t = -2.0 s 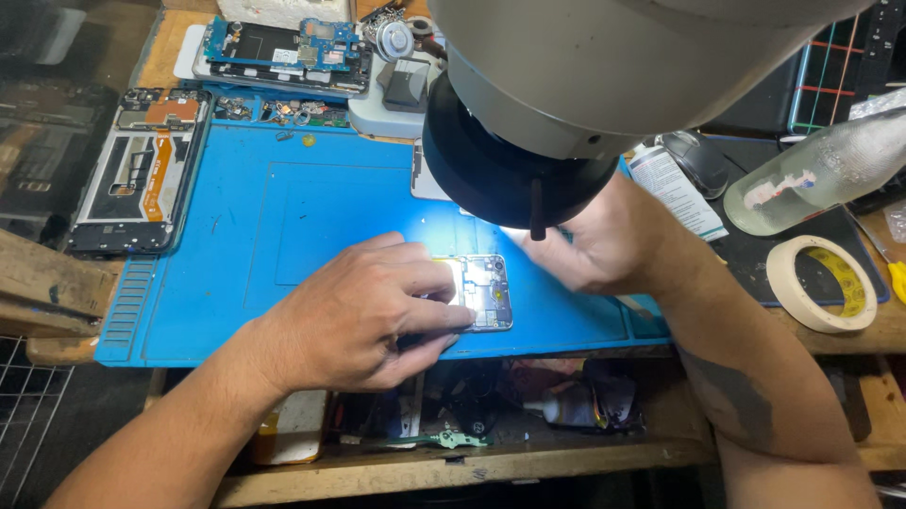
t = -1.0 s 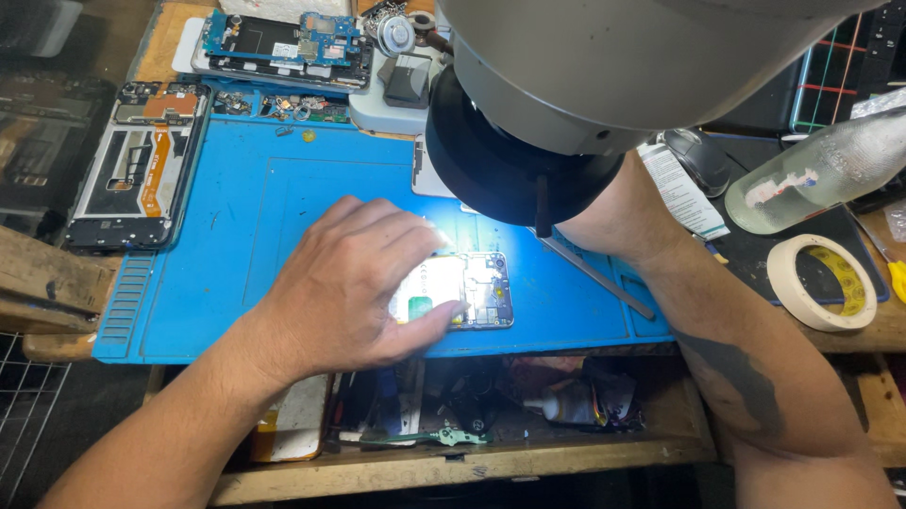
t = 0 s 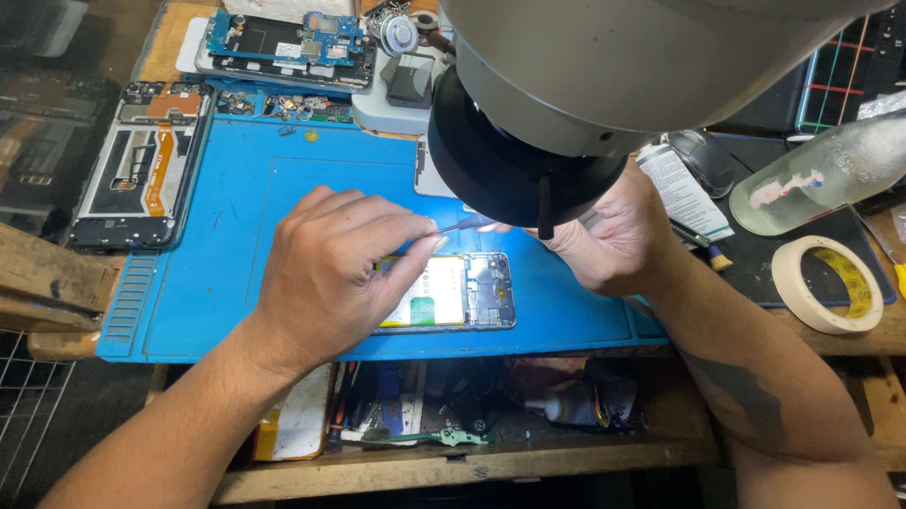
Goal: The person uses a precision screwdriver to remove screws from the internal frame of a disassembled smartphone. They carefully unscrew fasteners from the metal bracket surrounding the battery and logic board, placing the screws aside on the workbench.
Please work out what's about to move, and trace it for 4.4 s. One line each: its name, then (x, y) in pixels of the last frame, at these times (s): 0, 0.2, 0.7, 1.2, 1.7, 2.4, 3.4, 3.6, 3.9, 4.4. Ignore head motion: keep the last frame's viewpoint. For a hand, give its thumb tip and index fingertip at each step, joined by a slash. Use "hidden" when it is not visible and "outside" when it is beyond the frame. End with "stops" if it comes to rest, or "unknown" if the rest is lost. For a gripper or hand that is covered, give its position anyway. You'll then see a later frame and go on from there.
black precision screwdriver with yellow cap: (488, 221) (495, 225) (504, 235) (520, 246) (541, 297) (540, 294) (534, 286) (531, 284) (527, 284) (509, 274)
left hand: (433, 245)/(421, 238) (439, 249)/(417, 248) (442, 263)/(409, 262) (437, 242)/(404, 252) (450, 263)/(436, 254) (465, 279)/(439, 268) (471, 295)/(446, 278) (470, 295)/(448, 278) (469, 296)/(448, 280) (470, 357)/(448, 289)
right hand: (532, 216)/(512, 210) (522, 226)/(519, 217) (519, 244)/(518, 216) (525, 269)/(551, 215) (529, 333)/(561, 320) (545, 318)/(571, 308) (539, 313)/(552, 300) (534, 298)/(537, 289) (525, 312)/(531, 297) (517, 272)/(509, 254)

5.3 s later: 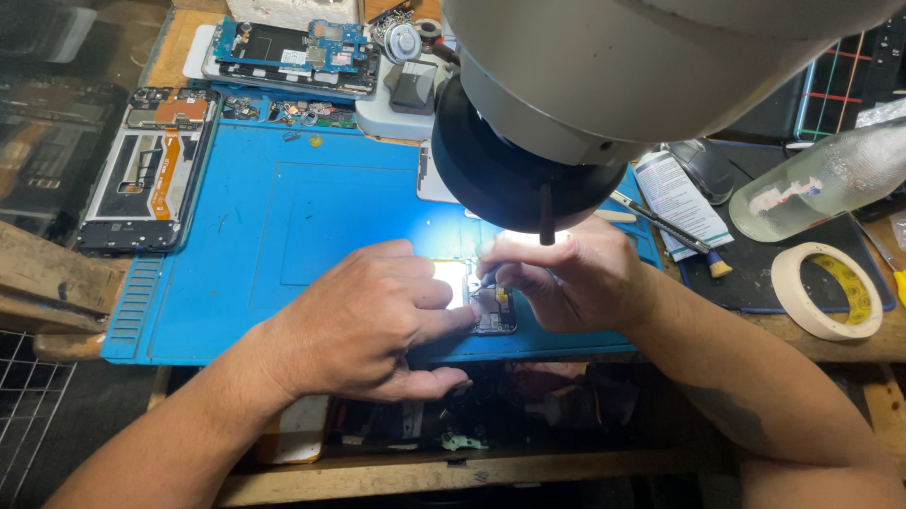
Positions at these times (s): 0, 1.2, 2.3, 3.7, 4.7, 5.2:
black precision screwdriver with yellow cap: (498, 270) (502, 262) (492, 260) hidden (501, 238) (503, 263)
left hand: (457, 384)/(468, 328) (455, 383)/(469, 327) (453, 383)/(466, 328) (431, 253)/(422, 227) (439, 267)/(410, 269) (441, 275)/(419, 270)
right hand: (503, 261)/(490, 246) (477, 287)/(468, 235) (474, 277)/(460, 249) (508, 198)/(524, 157) (493, 245)/(511, 225) (492, 279)/(514, 263)

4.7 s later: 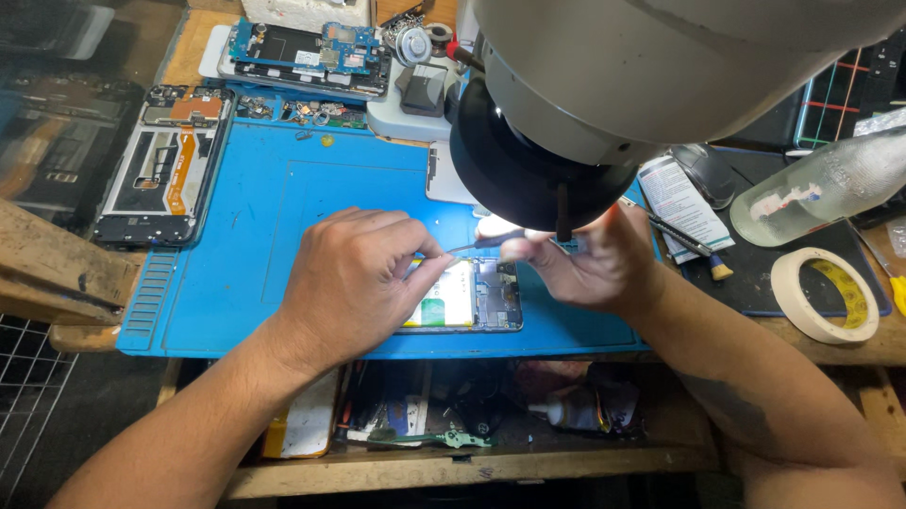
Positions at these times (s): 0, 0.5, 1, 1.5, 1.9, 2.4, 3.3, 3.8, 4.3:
black precision screwdriver with yellow cap: (512, 236) (514, 261) (515, 260) (516, 261) (517, 264) (525, 263) (521, 268) (538, 280) (573, 299)
left hand: (450, 264)/(422, 266) (452, 272)/(431, 267) (456, 270)/(431, 267) (461, 269)/(436, 266) (460, 272)/(438, 268) (463, 273)/(442, 266) (460, 276)/(441, 267) (471, 354)/(476, 290) (469, 371)/(499, 318)
right hand: (505, 243)/(523, 223) (503, 276)/(527, 260) (511, 277)/(525, 269) (519, 272)/(529, 269) (510, 272)/(518, 265) (521, 267)/(528, 278) (511, 272)/(518, 269) (554, 283)/(538, 265) (562, 314)/(574, 269)

